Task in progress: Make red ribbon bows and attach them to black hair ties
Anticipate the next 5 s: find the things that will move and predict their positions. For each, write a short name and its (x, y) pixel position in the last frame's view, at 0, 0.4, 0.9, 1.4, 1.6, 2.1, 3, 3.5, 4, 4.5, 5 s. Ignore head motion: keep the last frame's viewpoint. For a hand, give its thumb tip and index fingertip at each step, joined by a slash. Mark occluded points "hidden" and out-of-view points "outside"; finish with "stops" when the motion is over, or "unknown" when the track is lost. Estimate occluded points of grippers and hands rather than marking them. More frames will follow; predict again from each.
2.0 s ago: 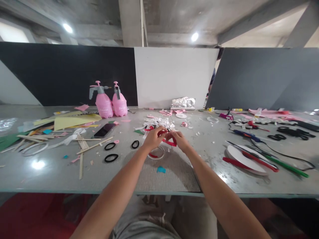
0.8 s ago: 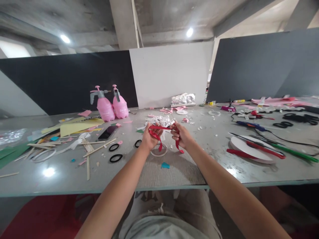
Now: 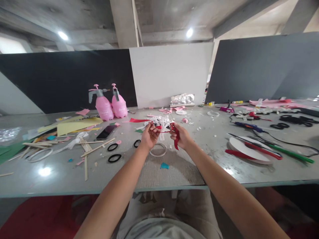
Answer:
red ribbon strip: (164, 131) (162, 128) (164, 138) (168, 129) (164, 133) (156, 138) (165, 136) (164, 134) (163, 135) (168, 136) (165, 137)
left hand: (152, 122)/(152, 124) (148, 128)/(149, 124) (154, 125)/(155, 120) (167, 128)/(169, 130) (166, 124)/(164, 129) (160, 131)/(159, 135) (164, 134)/(161, 141) (162, 131)/(159, 139) (161, 133)/(161, 139) (167, 135)/(165, 141) (166, 137)/(162, 142)
right hand: (174, 123)/(172, 126) (178, 122)/(178, 124) (176, 123)/(177, 126) (170, 126)/(173, 131) (169, 128)/(170, 134) (162, 143)/(161, 144) (166, 134)/(171, 137) (167, 133)/(171, 137) (165, 135)/(168, 139) (167, 131)/(171, 139) (165, 132)/(169, 140)

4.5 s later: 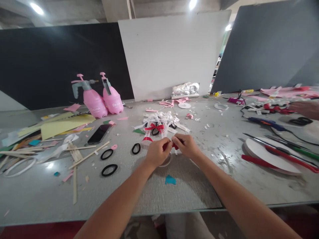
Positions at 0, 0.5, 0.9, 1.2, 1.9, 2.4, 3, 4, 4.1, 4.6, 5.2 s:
red ribbon strip: (173, 144) (170, 145) (169, 146) (170, 147) (169, 147) (166, 150) (158, 143) (160, 140) (159, 138) (163, 134) (165, 133)
left hand: (172, 143)/(169, 149) (171, 145)/(167, 152) (170, 146)/(168, 153) (171, 147)/(167, 154) (170, 148)/(166, 155) (169, 150)/(166, 156) (165, 147)/(164, 153) (154, 135)/(149, 144) (150, 133)/(146, 141) (151, 132)/(145, 140) (151, 131)/(147, 138)
right hand: (172, 138)/(176, 146) (170, 139)/(174, 148) (170, 140)/(175, 148) (170, 140)/(176, 148) (169, 141)/(175, 148) (167, 142)/(172, 149) (161, 144)/(166, 149) (166, 138)/(173, 145) (168, 135)/(174, 142) (176, 127)/(180, 135) (180, 128)/(186, 133)

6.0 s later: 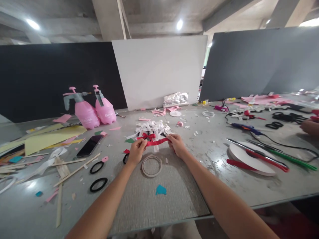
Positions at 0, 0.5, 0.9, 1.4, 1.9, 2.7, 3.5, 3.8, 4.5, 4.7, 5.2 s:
red ribbon strip: (157, 142) (155, 140) (157, 155) (159, 127) (162, 129) (156, 143) (157, 141) (157, 142) (156, 141) (156, 141) (160, 143)
left hand: (147, 140)/(143, 149) (141, 139)/(138, 147) (144, 144)/(141, 152) (150, 122)/(145, 130) (151, 129)/(144, 139) (147, 130)/(150, 138) (152, 134)/(153, 135) (150, 133)/(152, 133) (159, 137)/(158, 136) (161, 140)/(157, 128) (161, 141)/(157, 129)
right hand: (167, 135)/(171, 141) (168, 135)/(173, 141) (162, 141)/(161, 142) (174, 126)/(174, 135) (182, 122)/(181, 128) (162, 136)/(158, 138) (164, 135)/(165, 135) (163, 135)/(162, 135) (160, 139)/(158, 140) (159, 138)/(157, 139) (159, 137)/(162, 137)

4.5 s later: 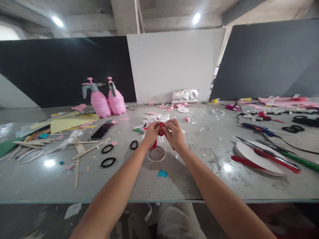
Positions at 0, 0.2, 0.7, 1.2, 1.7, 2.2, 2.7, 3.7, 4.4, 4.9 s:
red ribbon strip: (161, 129) (162, 129) (165, 131) (166, 135) (163, 134) (165, 131) (166, 133) (165, 134) (167, 130) (167, 130)
left hand: (165, 125)/(163, 125) (166, 129)/(164, 118) (166, 129)/(164, 119) (167, 131)/(164, 127) (152, 121)/(153, 121) (167, 128)/(165, 124) (163, 129)/(163, 128) (162, 128)/(162, 127) (162, 126)/(164, 125) (163, 126)/(162, 128)
right hand: (165, 127)/(164, 128) (164, 127)/(162, 128) (165, 126)/(168, 127) (166, 132)/(167, 134) (164, 130)/(164, 131) (168, 125)/(167, 125) (165, 130)/(165, 132) (164, 132)/(165, 132) (167, 126)/(168, 127) (166, 127)/(166, 125)

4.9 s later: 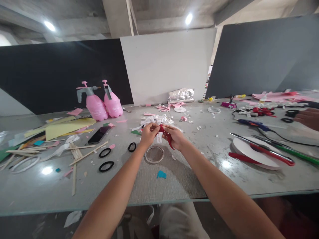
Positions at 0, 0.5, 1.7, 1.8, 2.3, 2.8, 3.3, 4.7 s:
right hand: (163, 128)/(163, 126) (168, 125)/(169, 122) (166, 132)/(163, 127) (166, 131)/(163, 126) (160, 132)/(160, 128) stops

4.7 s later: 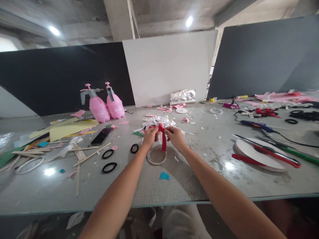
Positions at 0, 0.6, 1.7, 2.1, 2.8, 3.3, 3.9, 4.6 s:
left hand: (159, 127)/(158, 134) (162, 129)/(159, 134) (159, 128)/(156, 123) (157, 126)/(155, 123) (159, 130)/(160, 127) (159, 127)/(160, 131) (158, 126)/(159, 128) (160, 130)/(162, 131)

